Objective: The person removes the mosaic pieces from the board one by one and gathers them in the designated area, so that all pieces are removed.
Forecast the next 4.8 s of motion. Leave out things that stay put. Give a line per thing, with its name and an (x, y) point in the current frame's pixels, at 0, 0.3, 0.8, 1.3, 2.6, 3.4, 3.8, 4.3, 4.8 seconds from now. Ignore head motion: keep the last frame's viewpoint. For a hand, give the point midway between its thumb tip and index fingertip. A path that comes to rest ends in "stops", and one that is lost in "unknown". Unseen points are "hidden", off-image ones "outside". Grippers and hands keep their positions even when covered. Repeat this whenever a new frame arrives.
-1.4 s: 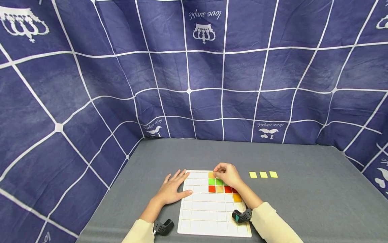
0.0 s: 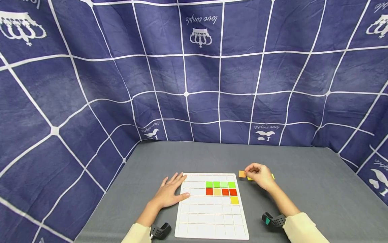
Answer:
orange mosaic tile: (242, 174) (247, 174) (253, 174) (261, 174) (280, 176) stops
right hand: (245, 174) (250, 175) (257, 175) (265, 175) (284, 177) stops

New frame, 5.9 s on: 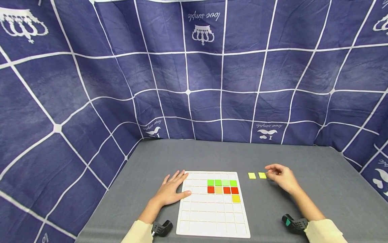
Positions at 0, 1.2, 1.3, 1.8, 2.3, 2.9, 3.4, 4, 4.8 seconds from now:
green mosaic tile: (233, 183) (233, 183) (233, 183) (233, 183) (233, 183) (233, 183) (233, 183) (233, 183) (245, 182)
right hand: (267, 173) (246, 177) (245, 178) (239, 181) (236, 184) (236, 185) (236, 184) (236, 184) (248, 182)

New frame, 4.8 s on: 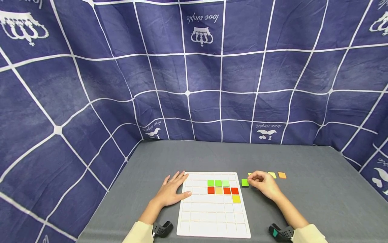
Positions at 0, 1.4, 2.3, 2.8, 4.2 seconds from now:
green mosaic tile: (245, 182) (254, 184) stops
right hand: (248, 182) (258, 186) (257, 187) (254, 183) (227, 184)

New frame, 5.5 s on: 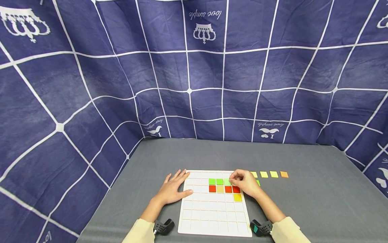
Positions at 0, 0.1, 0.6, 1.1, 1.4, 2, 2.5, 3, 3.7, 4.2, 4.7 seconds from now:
light green mosaic tile: (227, 182) (227, 181) (230, 181) (233, 180) (235, 179) (242, 178) (249, 178) (255, 179) (263, 180) (267, 183) (267, 183)
right hand: (229, 183) (229, 183) (231, 181) (235, 180) (238, 180) (244, 179) (252, 179) (258, 179) (267, 181) (270, 183) (270, 185)

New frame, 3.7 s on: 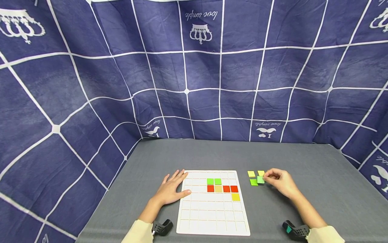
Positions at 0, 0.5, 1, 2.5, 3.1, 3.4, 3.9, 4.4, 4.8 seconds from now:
right hand: (264, 180) (268, 182) (268, 183) (253, 178) (240, 177) (235, 177) (225, 177) (221, 179) (219, 181)

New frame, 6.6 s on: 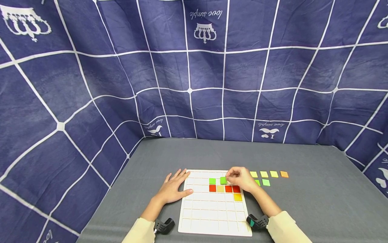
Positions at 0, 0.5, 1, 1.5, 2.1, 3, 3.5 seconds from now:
green mosaic tile: (224, 180) (230, 180) (237, 180) (245, 180) (252, 180) (262, 182) (269, 182)
right hand: (225, 180) (232, 180) (240, 180) (248, 181) (256, 181) (265, 182) (272, 183)

